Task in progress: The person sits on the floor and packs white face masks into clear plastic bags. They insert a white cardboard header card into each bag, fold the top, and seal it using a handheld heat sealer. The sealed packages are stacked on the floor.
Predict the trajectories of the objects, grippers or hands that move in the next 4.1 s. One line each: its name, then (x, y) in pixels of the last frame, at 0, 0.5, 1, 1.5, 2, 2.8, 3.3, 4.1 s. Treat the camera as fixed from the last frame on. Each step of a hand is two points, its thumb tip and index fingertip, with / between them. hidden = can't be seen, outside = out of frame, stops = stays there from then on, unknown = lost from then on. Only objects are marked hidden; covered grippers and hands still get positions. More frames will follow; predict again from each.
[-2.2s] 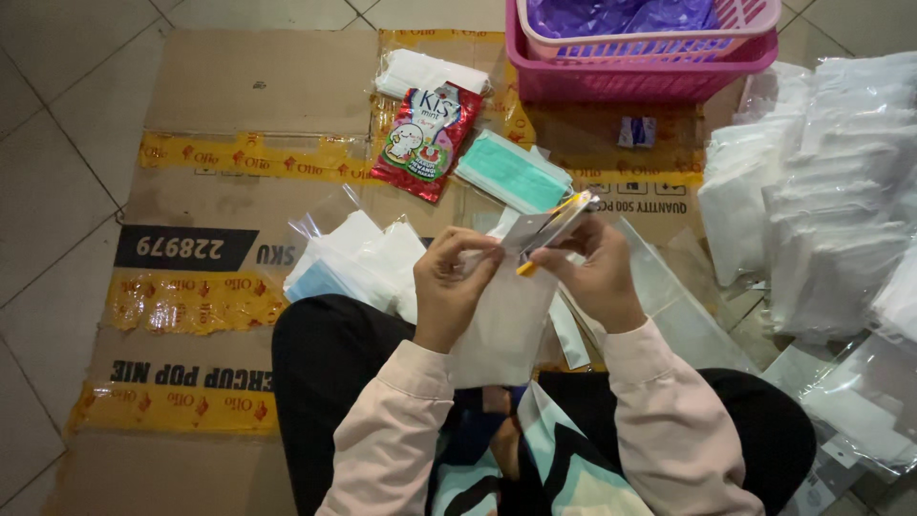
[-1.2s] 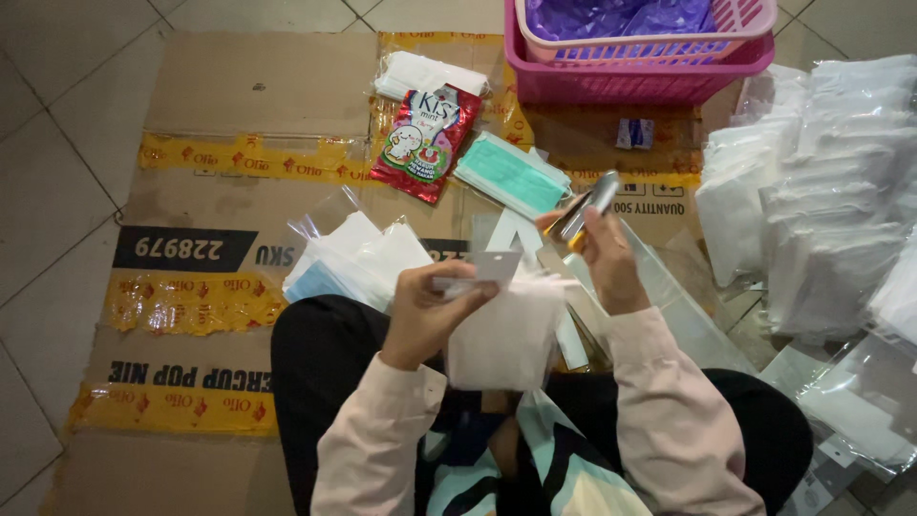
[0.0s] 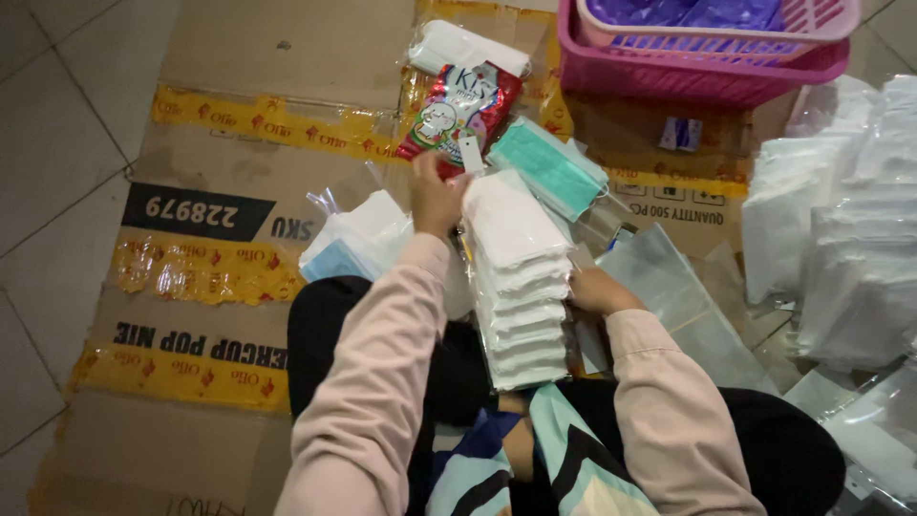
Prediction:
white mask in clear bag: (387, 236) (433, 261) (416, 237) (451, 175) (528, 274) (524, 351) (520, 337) (518, 340)
left hand: (469, 179)/(446, 156) (421, 227)/(405, 212) (392, 222)/(381, 193) (402, 225)/(370, 200) (424, 289)/(477, 240) (502, 271)/(502, 277) (498, 264)/(504, 259) (480, 262)/(491, 258)
right hand: (554, 287)/(562, 286) (568, 298)/(577, 297) (595, 302)/(597, 307) (590, 262)/(573, 212) (593, 247)/(597, 236) (539, 267)/(531, 268) (548, 258)/(532, 245) (549, 277)/(535, 254)

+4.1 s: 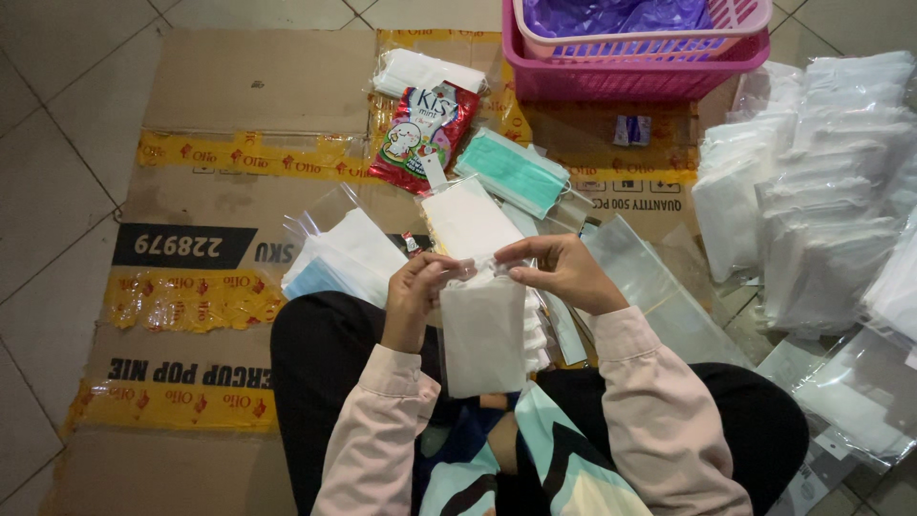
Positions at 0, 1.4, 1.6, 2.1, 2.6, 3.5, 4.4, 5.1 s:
hanger strip of bagged white masks: (476, 229) (478, 266) (486, 281) (499, 229) (485, 263) (468, 274) stops
white mask in clear bag: (483, 333) (532, 311) (571, 289) (657, 308) (612, 342) (505, 332) (495, 347) (497, 357)
left hand: (444, 265)/(456, 260) (448, 191)/(434, 181) (442, 198)/(431, 190) (452, 138)/(453, 137) (462, 255)/(482, 225) (488, 304)/(482, 292) (475, 300)/(472, 293) (479, 296)/(473, 285)
right hand: (508, 272)/(494, 252) (538, 241)/(540, 237) (598, 217)/(600, 214) (733, 237)/(731, 234) (639, 260)/(642, 265) (545, 226)/(539, 242) (532, 269)/(534, 275) (503, 300)/(504, 252)

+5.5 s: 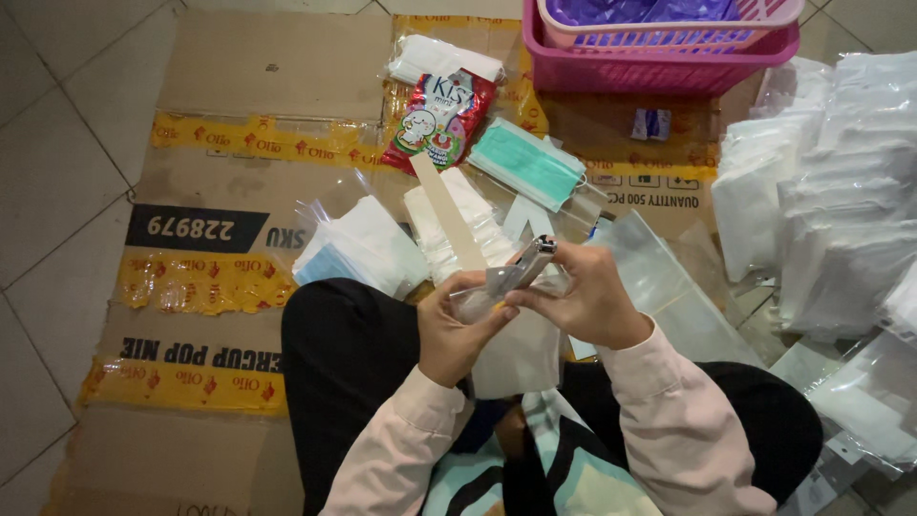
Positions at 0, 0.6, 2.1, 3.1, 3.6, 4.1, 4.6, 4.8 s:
metal stapler with yellow tip: (523, 268) (569, 253) (542, 297) stops
hanger strip of bagged white masks: (480, 258) (486, 267) outside stops
bagged blue masks: (327, 265) (327, 265) (327, 265) (369, 258) (439, 244) (411, 205) stops
stack of bagged white masks: (372, 241) (372, 241) (372, 241) (383, 242) (464, 215) stops
left hand: (517, 308)/(496, 281) (516, 322)/(502, 311) (386, 301)/(382, 295) (355, 269)/(340, 271) (426, 226)/(407, 216) (389, 199)/(376, 195) (402, 207)/(371, 199) (403, 209)/(371, 202)
right hand: (503, 299)/(514, 274) (557, 269)/(576, 268) outside (859, 366)/(890, 355) (590, 309)/(589, 303) (485, 312)/(502, 304) (492, 313)/(526, 294) (501, 318)/(532, 299)

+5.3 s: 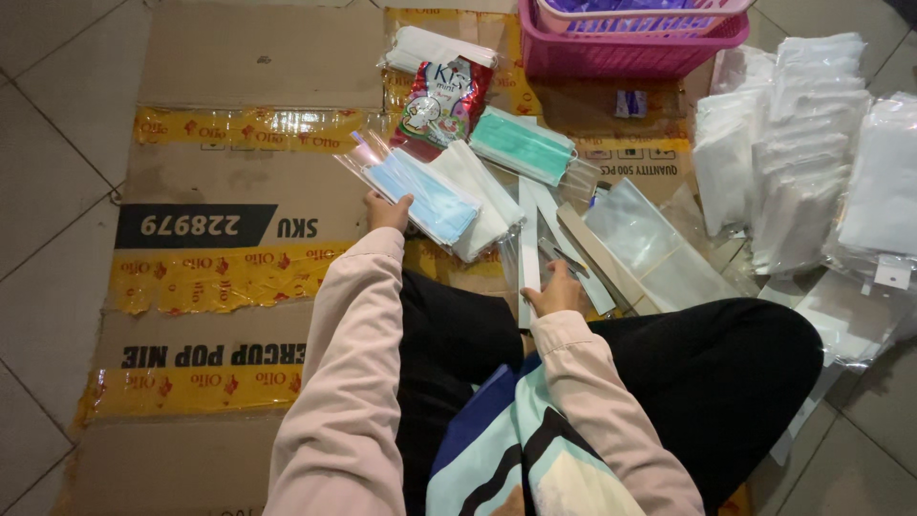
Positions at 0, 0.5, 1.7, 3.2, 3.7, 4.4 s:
white cardboard strip: (573, 249) (573, 249) (547, 266) (505, 270) (488, 238) (546, 175)
white cardboard strip: hidden hidden hidden hidden (469, 208) (278, 195)
left hand: (411, 196)/(376, 193) (410, 196)/(375, 194) (409, 200)/(372, 198) (508, 273)/(486, 232) (503, 283)/(489, 248) (324, 232)/(279, 202)
right hand: (526, 292)/(550, 269) (526, 294)/(550, 273) (553, 271)/(555, 259) (514, 299)/(515, 279) (518, 304)/(512, 281) (544, 270)/(558, 251)

